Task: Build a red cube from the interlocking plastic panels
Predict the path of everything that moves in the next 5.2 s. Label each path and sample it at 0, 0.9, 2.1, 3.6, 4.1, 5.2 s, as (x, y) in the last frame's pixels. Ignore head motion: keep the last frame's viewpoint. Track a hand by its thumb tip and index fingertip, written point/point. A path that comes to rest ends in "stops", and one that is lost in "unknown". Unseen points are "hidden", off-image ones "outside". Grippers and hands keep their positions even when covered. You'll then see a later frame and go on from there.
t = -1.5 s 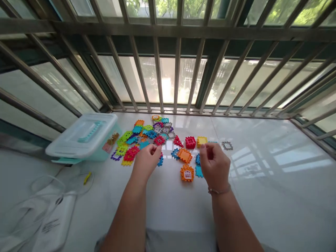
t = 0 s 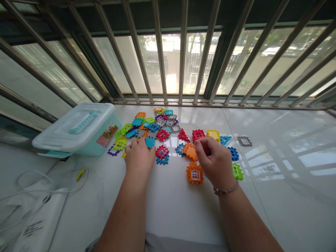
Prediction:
red square panel: hidden hidden (182, 138) (181, 143) (199, 132) (198, 134)
left hand: (152, 146)/(144, 141) (137, 144)/(138, 143) (183, 141)/(177, 132) (181, 137)/(181, 142) (175, 133)/(176, 137) (175, 138)/(175, 143)
right hand: (196, 143)/(196, 148) (193, 145)/(194, 152) (190, 146)/(189, 136) (181, 149)/(185, 148) (198, 137)/(205, 136) (198, 139)/(201, 137)

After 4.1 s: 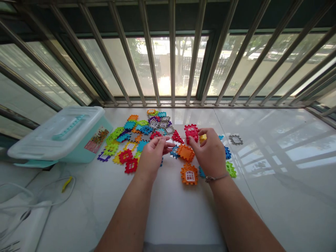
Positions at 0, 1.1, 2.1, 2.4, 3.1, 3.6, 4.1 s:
left hand: (168, 135)/(169, 139) (168, 139)/(168, 145) (178, 150)/(176, 142) (170, 147)/(166, 143) (156, 147)/(151, 141) (152, 145)/(144, 139) (156, 146)/(147, 143)
right hand: (191, 137)/(198, 136) (192, 139)/(195, 137) (190, 136)/(190, 137) (189, 135)/(189, 137) (185, 137)/(186, 140) stops

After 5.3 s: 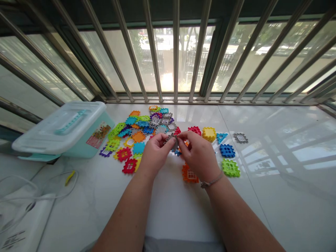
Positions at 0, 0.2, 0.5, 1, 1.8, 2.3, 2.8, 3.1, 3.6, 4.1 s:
left hand: (177, 138)/(172, 142) (181, 140)/(174, 138) (176, 138)/(163, 138) (174, 136)/(162, 139) (175, 136)/(164, 134) (175, 137)/(165, 135) (175, 137)/(165, 135) stops
right hand: (180, 140)/(178, 139) (181, 139)/(180, 138) (174, 143)/(175, 139) (169, 151)/(171, 134) (172, 147)/(171, 131) (173, 147)/(172, 134) stops

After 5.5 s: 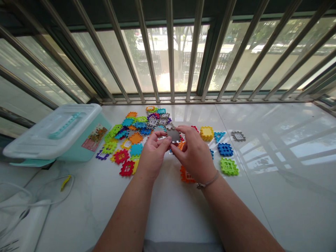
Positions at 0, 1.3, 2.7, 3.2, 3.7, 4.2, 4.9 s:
gray solid square panel: (174, 136) (246, 150) stops
red square panel: hidden (155, 153) (168, 143) (174, 138) (179, 135) (181, 137) (171, 134)
left hand: (173, 137)/(165, 136) (140, 136)/(140, 134) (175, 145)/(172, 138) (182, 149)/(174, 130) (173, 137)/(168, 135) (182, 143)/(177, 138) (174, 136)/(169, 135)
right hand: (174, 144)/(174, 130) (248, 149)/(254, 138) (179, 140)/(180, 138) (181, 140)/(181, 134) (174, 142)/(179, 134) (184, 138)/(178, 130) (176, 142)/(175, 133)

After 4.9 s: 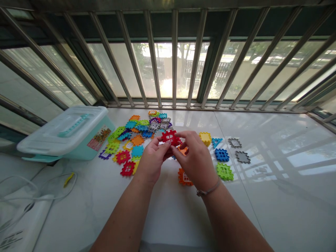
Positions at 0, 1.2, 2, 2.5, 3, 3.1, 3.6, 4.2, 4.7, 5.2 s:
red square panel: (171, 138) (190, 136) stops
left hand: (174, 140)/(169, 139) (168, 138)/(164, 140) (169, 142)/(168, 144) (171, 146)/(174, 143) (142, 148)/(134, 144) (140, 150)/(131, 146) (143, 161)/(142, 157) (138, 156)/(141, 151) (134, 156)/(135, 151) (131, 155)/(134, 151)
right hand: (175, 146)/(174, 138) (189, 140)/(194, 131) (189, 142)/(193, 131) (188, 136)/(188, 132) (177, 142)/(175, 142) (175, 144)/(173, 144) (171, 148)/(169, 148) (170, 151)/(168, 151) (168, 152)/(167, 153) (168, 154)/(167, 155)

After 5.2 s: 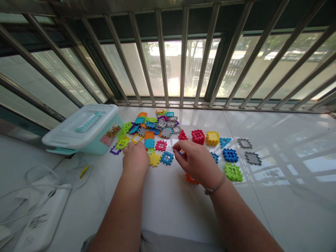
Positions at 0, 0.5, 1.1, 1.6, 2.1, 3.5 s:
red square window panel: hidden hidden (153, 135) (164, 139) stops
red square panel: hidden hidden (159, 132) (179, 137) (176, 141) (179, 144)
left hand: (140, 151)/(142, 148) (138, 149)/(141, 147) (156, 133)/(159, 130) (175, 135)/(176, 134) (174, 135)/(174, 134) (176, 137)/(177, 137)
right hand: (176, 151)/(175, 153) (176, 152)/(175, 153) (178, 148)/(175, 143) (179, 144)/(183, 131) (178, 150)/(176, 135) (175, 149)/(178, 137)

